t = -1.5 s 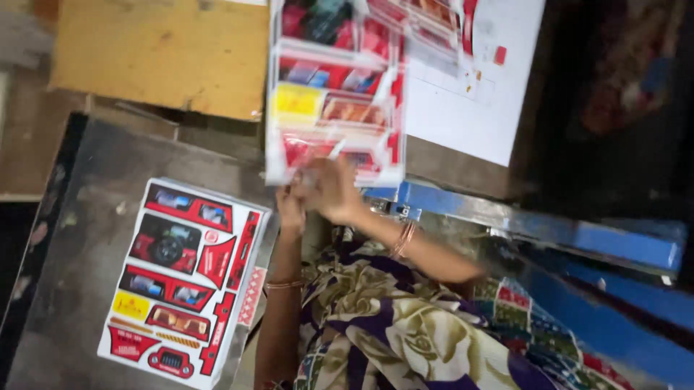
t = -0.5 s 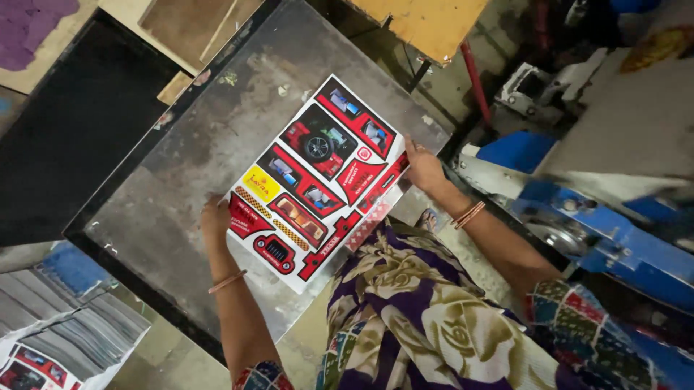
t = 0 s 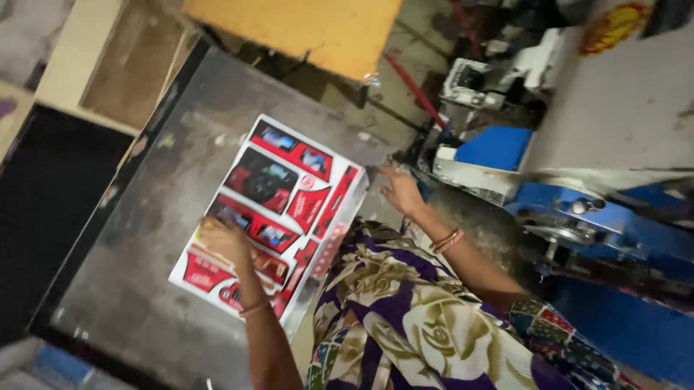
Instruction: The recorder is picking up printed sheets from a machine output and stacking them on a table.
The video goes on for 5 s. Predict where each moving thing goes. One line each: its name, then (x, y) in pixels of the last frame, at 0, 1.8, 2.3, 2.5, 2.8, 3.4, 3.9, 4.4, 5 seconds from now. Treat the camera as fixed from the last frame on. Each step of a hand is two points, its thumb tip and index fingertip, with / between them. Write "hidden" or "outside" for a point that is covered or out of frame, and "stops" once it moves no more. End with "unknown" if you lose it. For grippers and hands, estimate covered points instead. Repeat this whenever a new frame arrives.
red car sticker sheet: hidden hidden hidden hidden hidden (487, 43) (258, 242) (277, 253) (254, 243)
left hand: (226, 216)/(214, 215) (224, 283)/(220, 279) (179, 279)/(150, 286) (192, 248)/(165, 248) (263, 178)/(244, 166) (373, 164)/(370, 153) (206, 295)/(199, 292) (203, 288)/(194, 281) (215, 251)/(201, 253)

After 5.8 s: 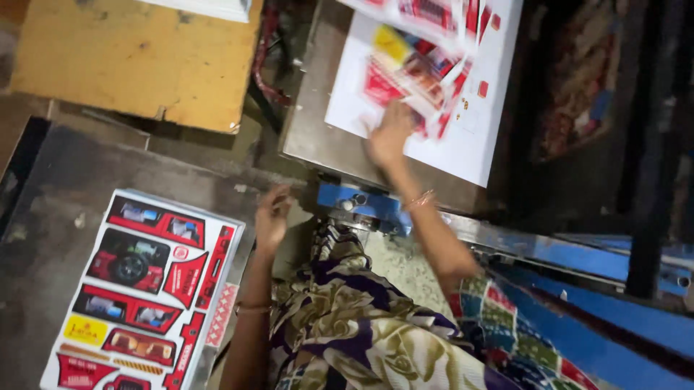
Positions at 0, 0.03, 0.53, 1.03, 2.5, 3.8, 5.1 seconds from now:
red car sticker sheet: (418, 67) (382, 85) (130, 330) (162, 338) (147, 338) hidden hidden
red car sticker sheet: (421, 13) (421, 13) (421, 13) hidden (398, 93) (167, 368) (112, 370)
left hand: (286, 197)/(282, 183) (286, 195)/(281, 181) (106, 367)/(100, 368) (106, 363)/(87, 360) (296, 218)/(292, 203) (123, 372)/(119, 369) (246, 232)/(245, 229)
right hand: (363, 121)/(389, 104) (335, 143)/(361, 115) (220, 311)/(205, 291) (279, 263)/(260, 224) (341, 167)/(368, 138) (277, 284)/(260, 255) (252, 281)/(251, 240)

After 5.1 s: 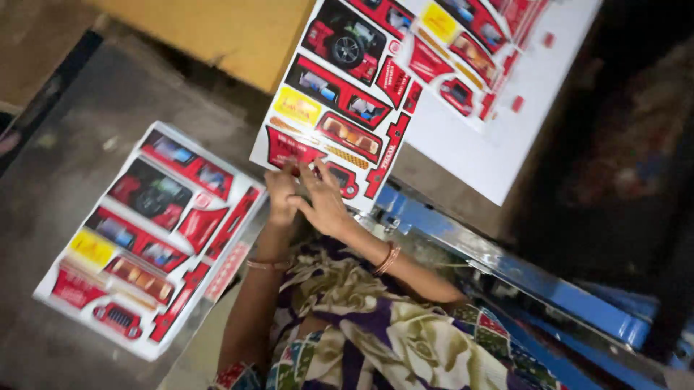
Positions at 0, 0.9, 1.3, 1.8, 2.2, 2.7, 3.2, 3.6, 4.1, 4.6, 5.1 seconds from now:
red car sticker sheet: (342, 92) (203, 263) (192, 261) (192, 261) (192, 261) (192, 261) hidden hidden hidden hidden hidden
red car sticker sheet: (477, 32) hidden hidden hidden (585, 89) (226, 190) (159, 275) (170, 266) (141, 279) stops
red car sticker sheet: hidden hidden hidden hidden hidden (484, 100) hidden hidden hidden (587, 111) (265, 180)
left hand: (286, 165)/(285, 162) (122, 282)/(120, 271) (120, 269)/(101, 266) (310, 184)/(305, 168) (333, 188)/(332, 173) (159, 243)/(156, 248) (72, 318)/(43, 314) (79, 291)/(81, 280) (236, 221)/(222, 211) (324, 195)/(323, 180) (191, 226)/(179, 224)
right hand: (297, 198)/(306, 159) (314, 229)/(309, 189) (317, 227)/(320, 200) (607, 215)/(582, 211) (509, 119)/(523, 117) (277, 240)/(274, 221) (268, 259)/(253, 214) (280, 237)/(276, 198) (385, 222)/(384, 221) (568, 137)/(575, 129) (273, 237)/(276, 205)

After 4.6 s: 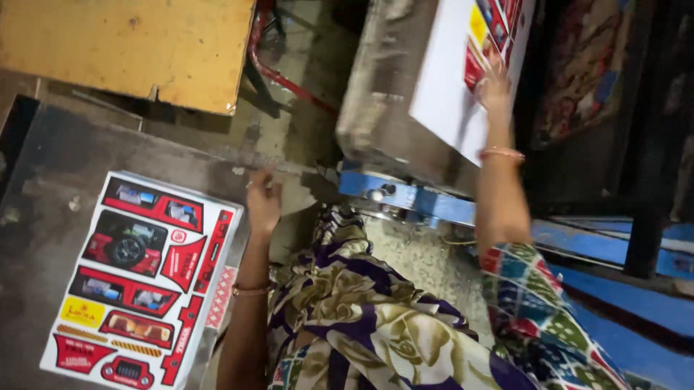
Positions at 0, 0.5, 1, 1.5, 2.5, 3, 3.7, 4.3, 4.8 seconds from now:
red car sticker sheet: (493, 32) (213, 184) (155, 298) (164, 284) (121, 291) (121, 291) (121, 291) hidden hidden
red car sticker sheet: hidden (385, 47) hidden hidden (460, 33) (288, 152) (124, 236) (161, 290) (138, 252)
left hand: (278, 184)/(272, 171) (166, 248)/(157, 250) (100, 363)/(82, 367) (92, 330)/(90, 330) (290, 182)/(285, 168) (116, 269)/(117, 256) (194, 289)/(193, 285) (117, 372)/(112, 383) (107, 272)/(62, 288)
right hand: (493, 64)/(500, 55) (233, 234)/(228, 205) (251, 262)/(222, 227) (262, 233)/(249, 195) (421, 83)/(440, 70) (259, 210)/(275, 161) (196, 302)/(178, 296) (287, 235)/(283, 227) (582, 48)/(564, 55)

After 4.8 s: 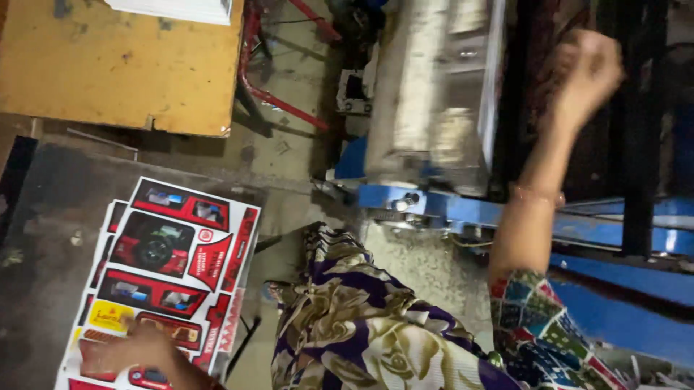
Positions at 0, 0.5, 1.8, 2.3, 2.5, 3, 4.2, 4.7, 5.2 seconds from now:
red car sticker sheet: hidden (383, 52) hidden hidden hidden (641, 255) (193, 324) (200, 324) (204, 314)
left hand: (133, 308)/(92, 328) (246, 216)/(250, 205) (94, 305)/(88, 292) (167, 242)/(163, 224) (210, 263)/(205, 248) (275, 309)/(263, 290) outside (137, 386)/(115, 381) (134, 381)/(122, 373)
right hand: (581, 45)/(563, 53) (275, 252)/(277, 218) (693, 320)/(691, 310) (521, 233)/(543, 226) (518, 226)/(524, 217) (605, 260)/(613, 257) (267, 215)/(269, 202) (290, 259)/(260, 224) (287, 241)/(281, 224)

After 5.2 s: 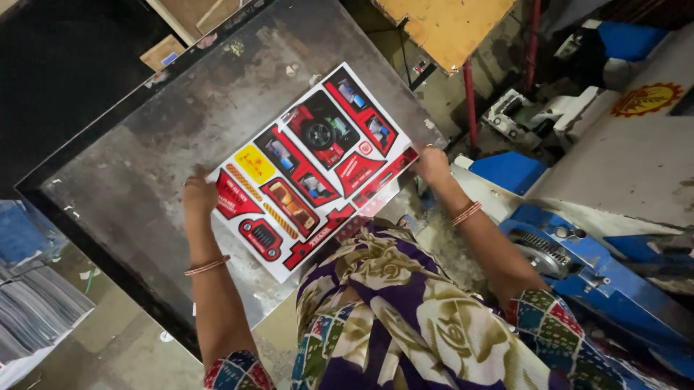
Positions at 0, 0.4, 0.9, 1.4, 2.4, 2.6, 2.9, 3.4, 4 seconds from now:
red car sticker sheet: (309, 171) (313, 173) (318, 159) (318, 159) hidden hidden hidden hidden hidden
red car sticker sheet: hidden hidden hidden outside (273, 183) (282, 191) (291, 187) (288, 178) (288, 178)
left hand: (209, 182)/(203, 169) (214, 183)/(210, 171) (380, 156)/(379, 141) (393, 145)/(389, 136) (180, 217)/(168, 212) (183, 206)/(164, 194) (189, 186)/(194, 183) (328, 161)/(323, 148) (434, 163)/(438, 149)
right hand: (411, 167)/(417, 151) (413, 167)/(422, 156) (402, 174)/(402, 155) (689, 155)/(684, 151) (341, 210)/(342, 179) (379, 203)/(379, 155) (383, 196)/(393, 158) (458, 204)/(462, 198) (565, 141)/(595, 139)

